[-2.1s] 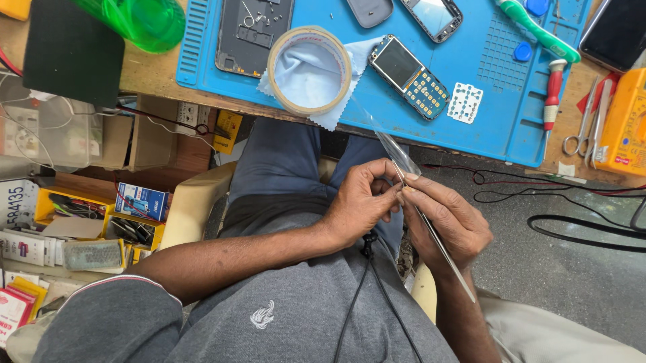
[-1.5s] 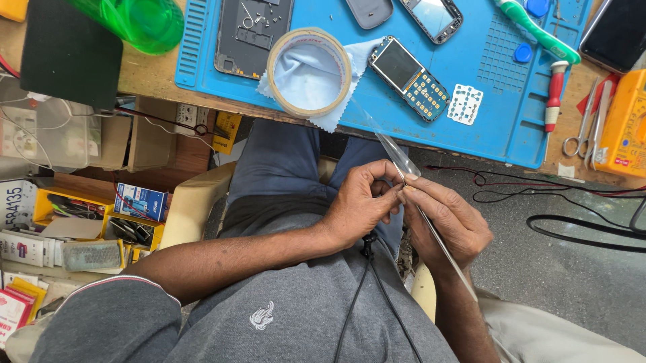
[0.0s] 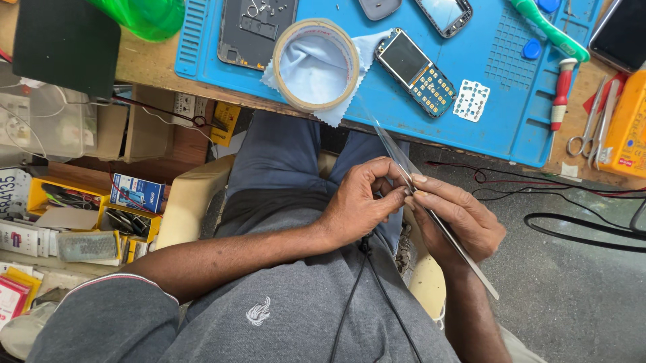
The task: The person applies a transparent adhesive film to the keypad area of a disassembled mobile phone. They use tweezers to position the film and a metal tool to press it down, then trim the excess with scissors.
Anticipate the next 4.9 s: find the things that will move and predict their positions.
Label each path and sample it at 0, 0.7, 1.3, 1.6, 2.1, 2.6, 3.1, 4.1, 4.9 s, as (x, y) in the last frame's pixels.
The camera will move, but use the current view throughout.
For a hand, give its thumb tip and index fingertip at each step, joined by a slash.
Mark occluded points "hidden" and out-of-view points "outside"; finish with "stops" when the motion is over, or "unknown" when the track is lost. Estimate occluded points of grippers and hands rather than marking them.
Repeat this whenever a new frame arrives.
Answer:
long metal tweezers: (455, 242) (455, 242) (483, 193) (560, 141) (558, 84) (553, 85) (545, 99) stops
strip of clear adhesive tape: (397, 152) (396, 151) (395, 152) (393, 153) (391, 163) (420, 140) (419, 131) (419, 115) (428, 106)
left hand: (408, 189)/(405, 191) (409, 191)/(404, 191) (415, 192)/(408, 195) (411, 186)/(410, 181) (375, 173)/(372, 170) (397, 134)/(404, 124) (393, 123)/(399, 115) (398, 109)/(424, 92) (397, 105)/(409, 98)
right hand: (407, 199)/(419, 193) (408, 195)/(417, 193) (438, 174)/(446, 164) (497, 112)/(508, 108) (485, 67)/(499, 65) (481, 69)/(496, 66) (474, 73)/(488, 72) (476, 76)/(486, 78) (476, 78)/(487, 78)

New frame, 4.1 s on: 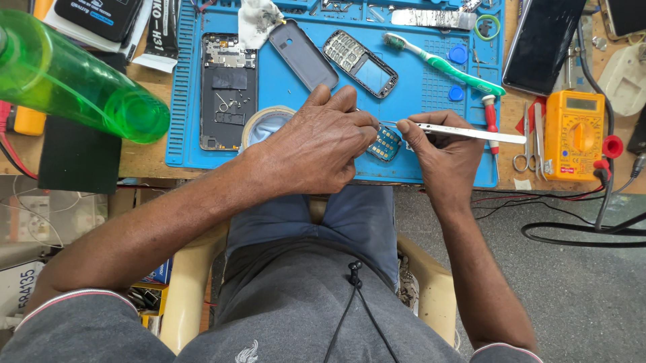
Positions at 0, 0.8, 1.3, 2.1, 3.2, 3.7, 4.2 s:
long metal tweezers: (456, 131) (456, 132) (454, 133) (454, 135) (450, 146) stops
strip of clear adhesive tape: (360, 161) (362, 154) (363, 156) (362, 154) (341, 168) (343, 184) (345, 184)
left hand: (343, 160)/(360, 143) (339, 158)/(346, 151) (340, 158)/(355, 149) (334, 151)/(349, 138) (321, 174)/(319, 167) (326, 185)/(324, 182) (326, 182)/(326, 182)
right hand: (400, 124)/(411, 124) (400, 126)/(411, 124) (399, 126)/(408, 125) (399, 127)/(409, 125) (394, 135)/(398, 125) stops

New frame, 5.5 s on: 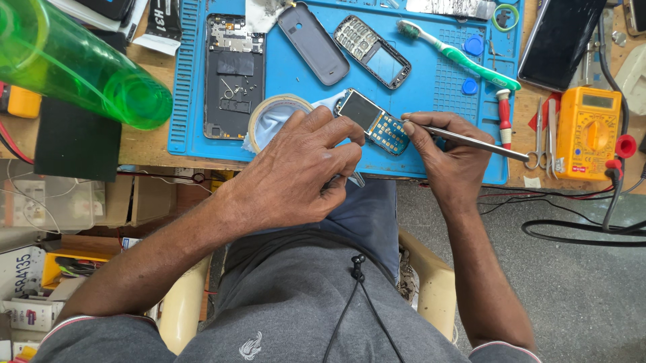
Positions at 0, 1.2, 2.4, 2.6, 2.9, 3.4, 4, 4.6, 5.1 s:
long metal tweezers: (464, 140) (467, 139) (463, 139) (465, 139) (462, 140) (467, 142) (464, 171) (458, 175) (458, 175)
strip of clear adhesive tape: (356, 178) (355, 179) (354, 178) (353, 179) (354, 179) (353, 180) (348, 193) stops
left hand: (337, 179)/(337, 177) (334, 179)/(334, 176) (332, 179)/(332, 177) (332, 179)/(332, 177) (333, 179)/(333, 176) (332, 179)/(331, 177) (328, 201)/(327, 194) stops
right hand: (406, 126)/(411, 118) (408, 125)/(413, 117) (405, 126)/(411, 118) (406, 125)/(412, 118) (405, 128)/(410, 120) (409, 128)/(413, 121) (409, 146)/(420, 139) (402, 147)/(410, 139) (404, 145)/(412, 139)

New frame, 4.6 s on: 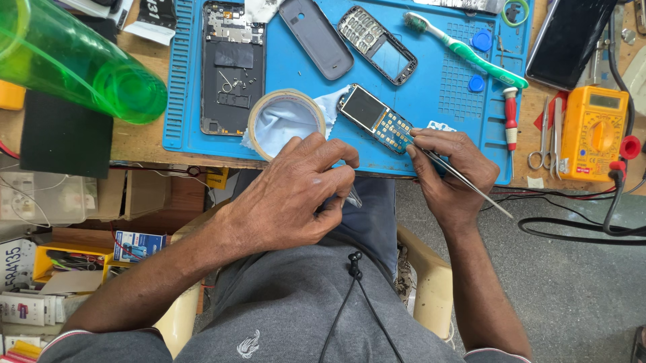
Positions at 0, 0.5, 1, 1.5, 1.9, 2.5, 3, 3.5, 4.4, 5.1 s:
long metal tweezers: (464, 179) (465, 179) (465, 179) (463, 176) (466, 173) (474, 165) (476, 167) (474, 168) stops
right hand: (408, 148)/(417, 141) (409, 147)/(418, 141) (409, 147)/(418, 141) (410, 145)/(417, 139) (411, 143)/(419, 136) (420, 139)/(425, 130) (424, 140)/(429, 134) (421, 140)/(425, 134) stops

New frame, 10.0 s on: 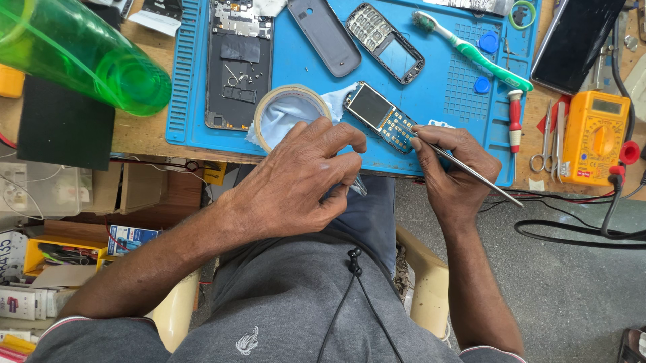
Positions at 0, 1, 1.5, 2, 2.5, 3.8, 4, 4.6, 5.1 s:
strip of clear adhesive tape: (359, 186) (357, 187) (356, 186) (357, 186) (356, 185) (363, 178) (363, 172) (356, 165) (352, 160)
left hand: (336, 188)/(338, 185) (334, 188)/(336, 187) (334, 188)/(336, 187) (332, 187)/(337, 185) (333, 187)/(337, 184) (341, 178)/(344, 172) (340, 172)/(343, 166) (333, 165)/(337, 162) (330, 163)/(333, 157)

